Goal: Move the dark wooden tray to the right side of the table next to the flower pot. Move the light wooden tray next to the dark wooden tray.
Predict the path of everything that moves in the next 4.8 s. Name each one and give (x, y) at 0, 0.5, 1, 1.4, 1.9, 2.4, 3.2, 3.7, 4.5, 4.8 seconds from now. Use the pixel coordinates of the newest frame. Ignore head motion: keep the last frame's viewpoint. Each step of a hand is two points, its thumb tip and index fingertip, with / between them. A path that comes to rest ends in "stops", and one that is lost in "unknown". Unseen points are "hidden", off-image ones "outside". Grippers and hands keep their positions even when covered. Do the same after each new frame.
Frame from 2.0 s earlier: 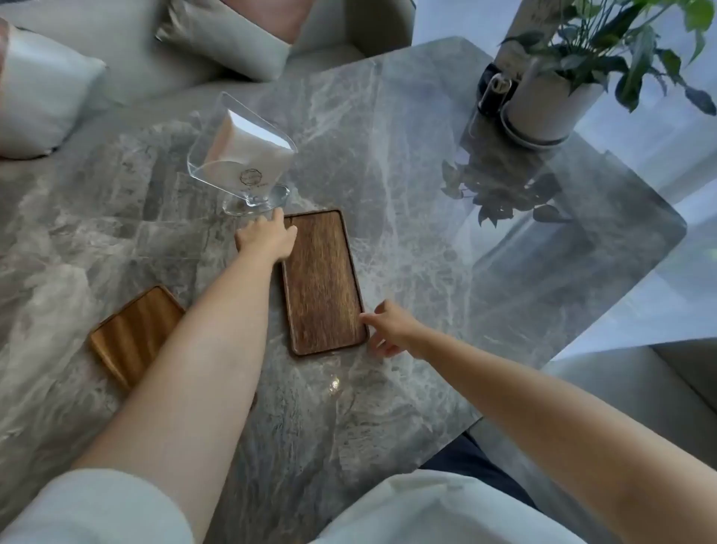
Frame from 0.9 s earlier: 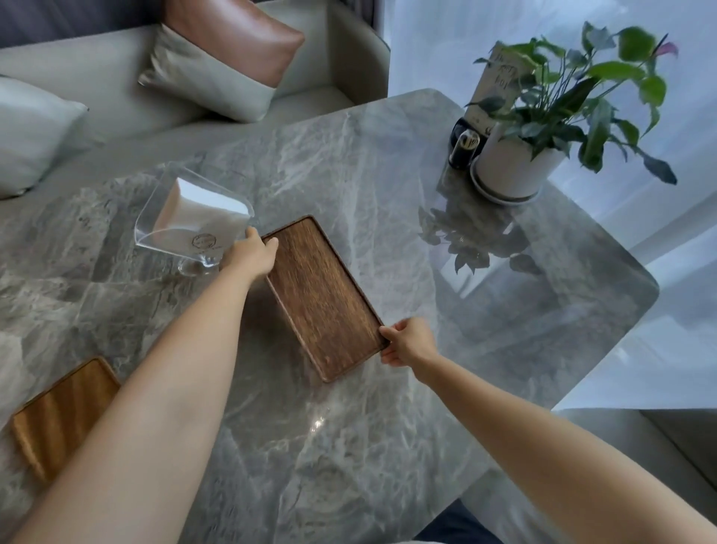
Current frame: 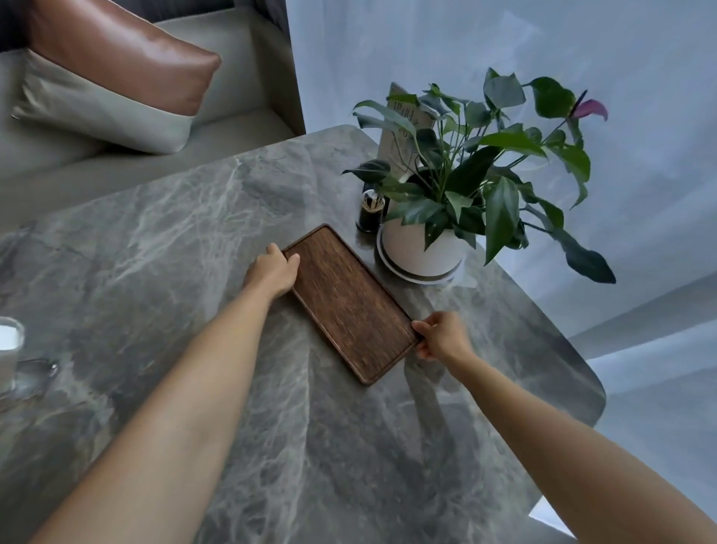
dark wooden tray: (350, 303) (366, 290) (347, 290) stops
light wooden tray: outside outside outside outside outside outside outside outside outside (34, 363)
left hand: (293, 254)/(270, 257) (316, 242)/(291, 242) (304, 252)/(283, 238) (198, 273)/(175, 226) outside outside outside outside outside outside
right hand: (413, 321)/(417, 335) (426, 309)/(429, 323) (426, 299)/(438, 300) (320, 278)/(356, 233) outside outside outside outside outside (169, 372)/(168, 401)

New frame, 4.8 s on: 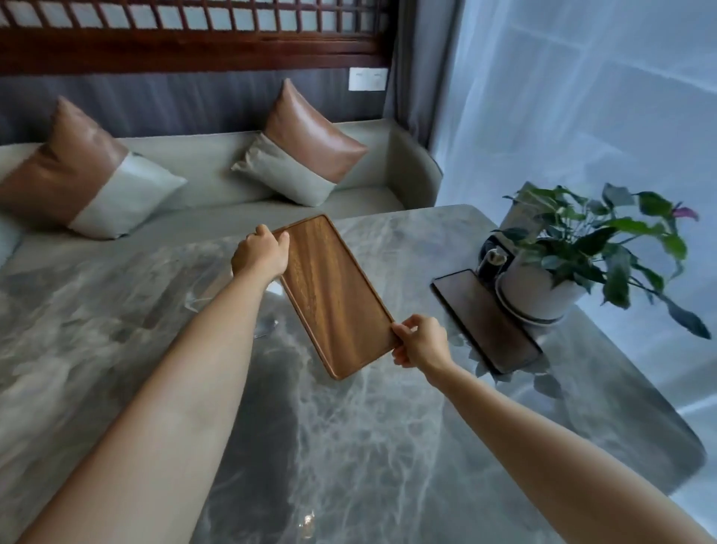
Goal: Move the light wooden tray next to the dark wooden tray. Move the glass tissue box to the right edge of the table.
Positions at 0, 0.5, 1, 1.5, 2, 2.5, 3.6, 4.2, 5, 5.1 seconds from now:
light wooden tray: (334, 296) (422, 322) (435, 334) (436, 334) (435, 328) stops
clear glass tissue box: (224, 294) (224, 294) (224, 294) (224, 294) (224, 294) (224, 294) (246, 295) (339, 272) (623, 338) (646, 350)
left hand: (280, 230)/(258, 236) (383, 268)/(362, 270) (399, 286)/(378, 287) (402, 291)/(380, 284) (385, 272)/(371, 249) (252, 246)/(228, 204) (226, 307)/(206, 274) (321, 279)/(306, 236) (604, 335)/(593, 295) (625, 349)/(616, 307)
right hand: (394, 322)/(397, 336) (474, 349)/(476, 356) (491, 364)/(489, 368) (497, 365)/(493, 363) (473, 321)/(484, 327) (312, 252)/(343, 208) (256, 301)/(271, 267) (354, 281)/(377, 249) (650, 354)/(683, 332) (673, 369)/(708, 350)

